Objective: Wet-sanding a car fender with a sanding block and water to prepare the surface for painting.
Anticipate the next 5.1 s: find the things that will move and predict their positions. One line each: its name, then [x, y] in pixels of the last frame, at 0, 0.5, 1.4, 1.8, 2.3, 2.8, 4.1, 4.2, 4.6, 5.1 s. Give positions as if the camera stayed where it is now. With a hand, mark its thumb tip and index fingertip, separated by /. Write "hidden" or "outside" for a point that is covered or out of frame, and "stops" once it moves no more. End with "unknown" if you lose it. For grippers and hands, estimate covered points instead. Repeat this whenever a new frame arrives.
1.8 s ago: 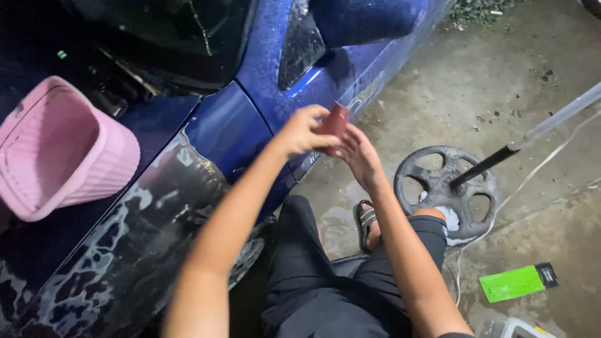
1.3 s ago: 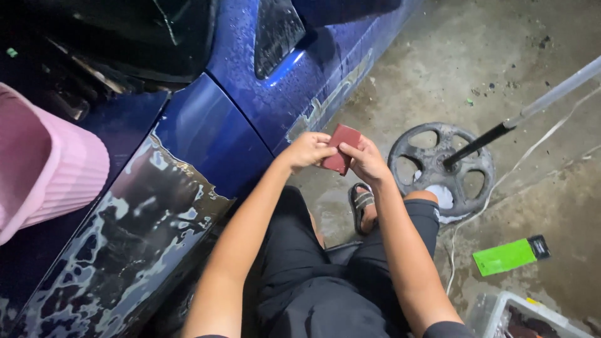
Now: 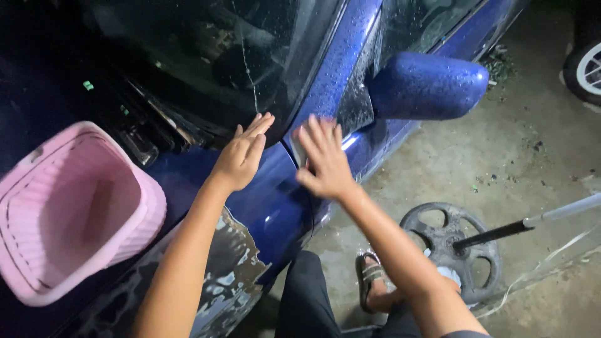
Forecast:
folded reddish-brown sandpaper: [313, 141] [315, 93] [303, 144] [296, 144] [298, 141] [299, 148] [329, 66] [313, 121] [349, 66] [350, 68]
left hand: [261, 135]/[275, 117] [263, 130]/[267, 107] [266, 128]/[271, 107] [266, 124]/[269, 103] [259, 123]/[266, 99] [255, 122]/[265, 99] [257, 121]/[268, 98] [258, 121]/[267, 98] [257, 125]/[269, 100] [262, 121]/[269, 97]
right hand: [294, 175]/[299, 129] [308, 114]/[300, 85] [290, 173]/[286, 138] [271, 182]/[280, 132] [274, 179]/[284, 128] [277, 189]/[283, 140] [287, 96]/[314, 51] [275, 162]/[298, 107] [312, 85]/[352, 48] [308, 80]/[360, 50]

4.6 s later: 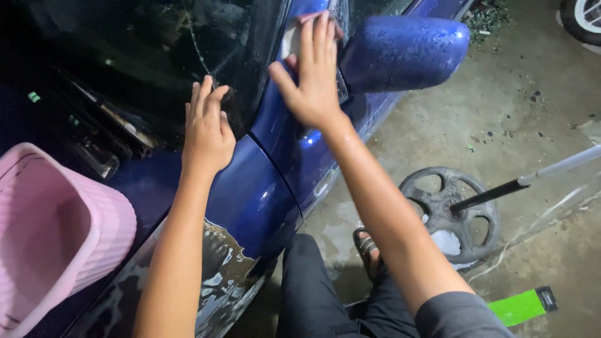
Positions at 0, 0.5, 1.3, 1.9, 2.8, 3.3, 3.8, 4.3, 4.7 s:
folded reddish-brown sandpaper: [310, 39] [310, 42] [311, 60] outside [306, 46] [313, 50] [315, 72] [328, 88] [333, 65]
left hand: [218, 119]/[227, 90] [223, 115]/[227, 87] [229, 114]/[227, 86] [231, 115]/[226, 86] [233, 114]/[223, 81] [233, 112]/[221, 80] [233, 114]/[216, 79] [234, 113]/[213, 77] [234, 113]/[210, 78]
right hand: [272, 67]/[310, 18] [267, 62]/[319, 20] [264, 105]/[309, 39] [278, 0]/outside [265, 65]/[305, 22] [269, 76]/[314, 28] [271, 108]/[308, 52] [274, 131]/[312, 68] [277, 100]/[317, 40]

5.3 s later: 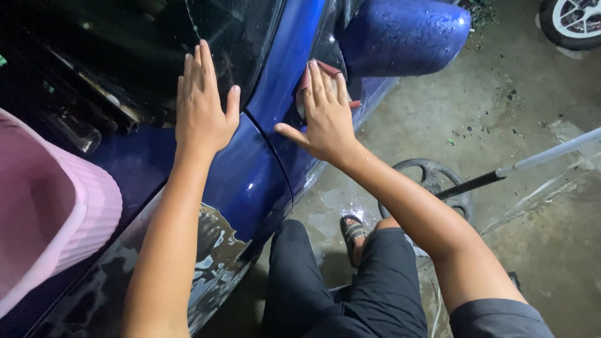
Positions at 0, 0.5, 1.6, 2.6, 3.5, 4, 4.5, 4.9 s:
folded reddish-brown sandpaper: [323, 90] [323, 93] [325, 89] [346, 13] [325, 55] [321, 89] [324, 97] [301, 125]
left hand: [235, 86]/[204, 44] [236, 85]/[199, 42] [236, 85]/[196, 40] [234, 86]/[190, 40] [238, 85]/[198, 40] stops
right hand: [272, 127]/[304, 68] [270, 129]/[303, 76] [264, 132]/[304, 73] [276, 35]/outside [276, 80]/[313, 31] [294, 115]/[311, 73] [283, 114]/[319, 78] [255, 162]/[287, 113]

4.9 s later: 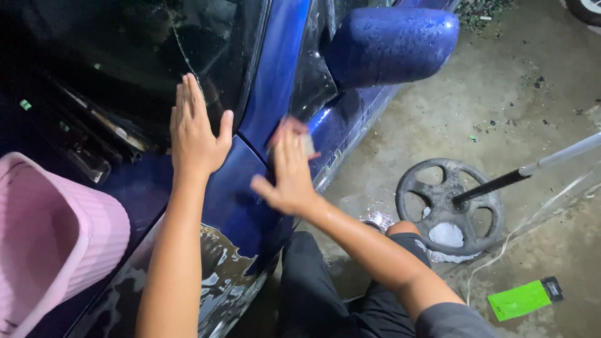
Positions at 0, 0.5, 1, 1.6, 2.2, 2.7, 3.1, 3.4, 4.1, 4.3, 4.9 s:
folded reddish-brown sandpaper: [293, 143] [317, 85] [296, 101] [306, 76] [287, 156] [311, 120] [327, 112] [323, 116] [309, 132] [332, 113] [342, 109]
right hand: [251, 182]/[278, 132] [273, 107]/[300, 69] [248, 132]/[284, 84] [264, 87]/[300, 51] [266, 181]/[280, 143] [277, 141]/[306, 109] [283, 123]/[325, 97] [282, 128]/[319, 103] [268, 155]/[295, 124] [300, 112]/[335, 99] [304, 107]/[330, 95]

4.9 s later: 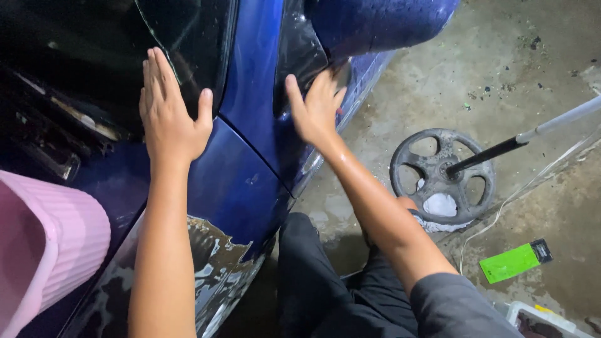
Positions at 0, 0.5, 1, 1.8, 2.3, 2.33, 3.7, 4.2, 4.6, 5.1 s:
folded reddish-brown sandpaper: [333, 80] [329, 78] [320, 86] [295, 110] [321, 84] [320, 83] [308, 94] [272, 106] [295, 44] [274, 63]
right hand: [291, 79]/[319, 64] [299, 65]/[321, 62] [282, 91]/[304, 84] [247, 146]/[276, 109] [303, 83]/[307, 83] [299, 89]/[310, 81] [276, 118]/[292, 98] [245, 150]/[261, 100] [265, 87]/[287, 39] [249, 126]/[263, 66]

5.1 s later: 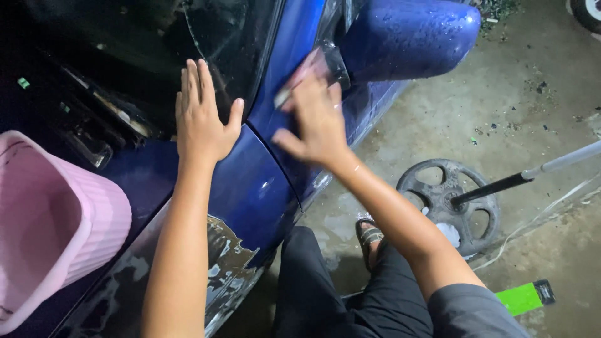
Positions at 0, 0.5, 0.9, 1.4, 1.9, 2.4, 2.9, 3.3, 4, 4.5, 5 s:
folded reddish-brown sandpaper: [304, 81] [305, 88] [324, 48] [319, 56] [312, 76] [326, 114] [343, 110] [352, 101] [319, 67] [314, 69] [299, 112]
right hand: [274, 135]/[294, 83] [261, 141]/[297, 87] [275, 77]/[315, 41] [273, 90]/[313, 44] [264, 110]/[312, 58] [285, 131]/[308, 130] [297, 118]/[337, 100] [300, 120]/[338, 100] [276, 104]/[308, 60] [262, 112]/[312, 52] [254, 165]/[297, 96]

